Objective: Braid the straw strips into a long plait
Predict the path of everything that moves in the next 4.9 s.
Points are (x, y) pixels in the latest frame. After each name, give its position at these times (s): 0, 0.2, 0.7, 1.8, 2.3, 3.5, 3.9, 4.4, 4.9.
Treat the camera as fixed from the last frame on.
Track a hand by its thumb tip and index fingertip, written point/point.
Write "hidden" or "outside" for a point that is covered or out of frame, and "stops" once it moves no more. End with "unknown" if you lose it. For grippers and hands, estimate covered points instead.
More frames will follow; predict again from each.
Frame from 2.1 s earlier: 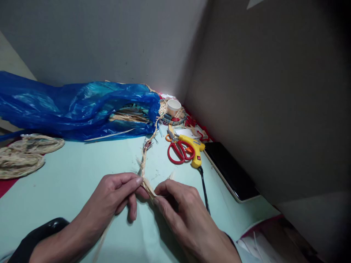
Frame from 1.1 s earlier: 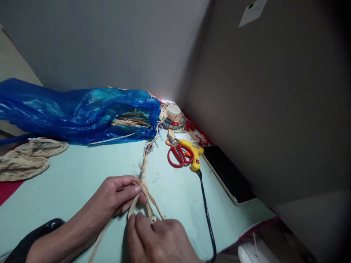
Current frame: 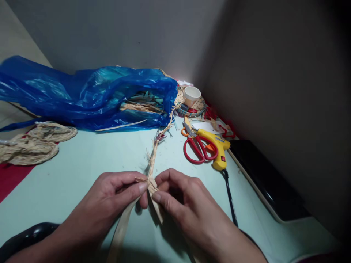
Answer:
straw plait with loose strips: (151, 165) (152, 166) (152, 168) (152, 168) (154, 168) (150, 169) (149, 175) (151, 173) (148, 170)
left hand: (153, 184)/(147, 208) (151, 184)/(147, 207) (153, 183)/(151, 205) (148, 190)/(146, 206) (138, 217)/(156, 219) (155, 187)/(148, 195) (156, 188)/(150, 199) (153, 190)/(149, 194) (150, 187)/(147, 189)
right hand: (153, 192)/(152, 197) (158, 194)/(159, 194) (155, 190)/(159, 182) (151, 186)/(148, 208) (149, 181)/(139, 201) (153, 192)/(154, 190) (155, 206)/(151, 218) (140, 225)/(135, 220) (143, 190)/(140, 206)

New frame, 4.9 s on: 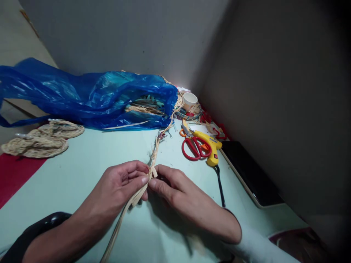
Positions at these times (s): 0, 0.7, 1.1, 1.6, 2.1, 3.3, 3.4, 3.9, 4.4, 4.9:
left hand: (156, 175)/(152, 178) (142, 185)/(143, 198) (142, 212)/(146, 220) (159, 182)/(156, 176) (158, 179)/(154, 178) (158, 182)/(152, 190) (158, 184)/(154, 189) (153, 192)/(149, 208) (147, 221)/(161, 203) (163, 187)/(157, 197)
right hand: (150, 178)/(147, 190) (153, 179)/(154, 203) (154, 184)/(162, 203) (156, 183)/(157, 206) (157, 186)/(160, 209) (156, 186)/(152, 192) (152, 182)/(148, 198) (153, 183)/(153, 205) (150, 187)/(149, 204) (154, 188)/(142, 207)

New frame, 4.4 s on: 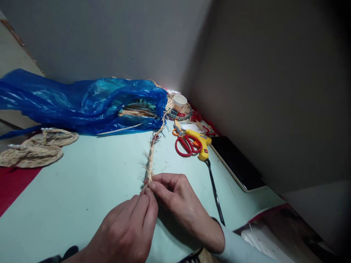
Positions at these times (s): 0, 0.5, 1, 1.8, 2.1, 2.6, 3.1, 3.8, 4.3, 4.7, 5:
left hand: (146, 215)/(158, 197) (159, 181)/(154, 192) (153, 188)/(147, 203) (155, 193)/(149, 195) (148, 189)/(143, 205) (137, 218)/(157, 202) (150, 183)/(146, 183) (153, 189)/(149, 201) (155, 191)/(154, 190) (156, 192)/(153, 190) (149, 188)/(145, 193)
right hand: (147, 182)/(146, 198) (150, 183)/(140, 201) (158, 203)/(154, 213) (144, 184)/(147, 200) (149, 184)/(148, 207) (148, 185)/(137, 193) (150, 185)/(150, 212) (166, 205)/(158, 210) (145, 214)/(143, 207) (147, 183)/(149, 200) (148, 189)/(150, 209)

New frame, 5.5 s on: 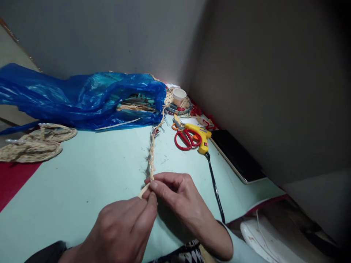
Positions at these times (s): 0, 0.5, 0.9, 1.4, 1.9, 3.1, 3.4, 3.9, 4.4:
left hand: (147, 216)/(163, 208) (161, 181)/(164, 185) (157, 187)/(155, 189) (153, 187)/(156, 189) (154, 187)/(158, 184) (141, 228)/(157, 210) (144, 201)/(150, 201) (156, 186)/(155, 184) (155, 191)/(147, 201)
right hand: (150, 180)/(144, 198) (154, 185)/(139, 203) (157, 194)/(157, 208) (146, 220)/(137, 211) (147, 195)/(142, 192) (150, 185)/(137, 197) (150, 187)/(140, 202) (156, 190)/(154, 212) (161, 194)/(161, 210)

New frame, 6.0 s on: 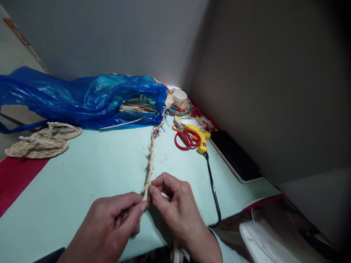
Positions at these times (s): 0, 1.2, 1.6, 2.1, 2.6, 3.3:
left hand: (147, 201)/(136, 228) (155, 181)/(142, 186) (157, 187)/(153, 196) (160, 190)/(146, 198) (153, 190)/(143, 200) (142, 193)/(136, 210)
right hand: (150, 188)/(150, 197) (151, 187)/(151, 195) (153, 189)/(152, 197) (161, 194)/(162, 205) (147, 213)/(145, 215) (146, 191)/(150, 201)

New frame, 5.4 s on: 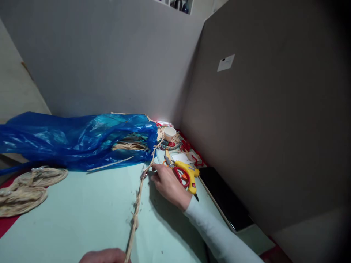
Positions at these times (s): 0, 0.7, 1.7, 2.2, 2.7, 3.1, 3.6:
straw plait with loose strips: hidden hidden hidden (146, 106) (145, 144) (146, 152) (146, 154)
right hand: (156, 177)/(150, 176) (146, 170)/(145, 172) (152, 170)/(146, 169) (153, 169)/(146, 168) (145, 170)/(145, 167) (152, 167)/(146, 169) (151, 167)/(147, 170)

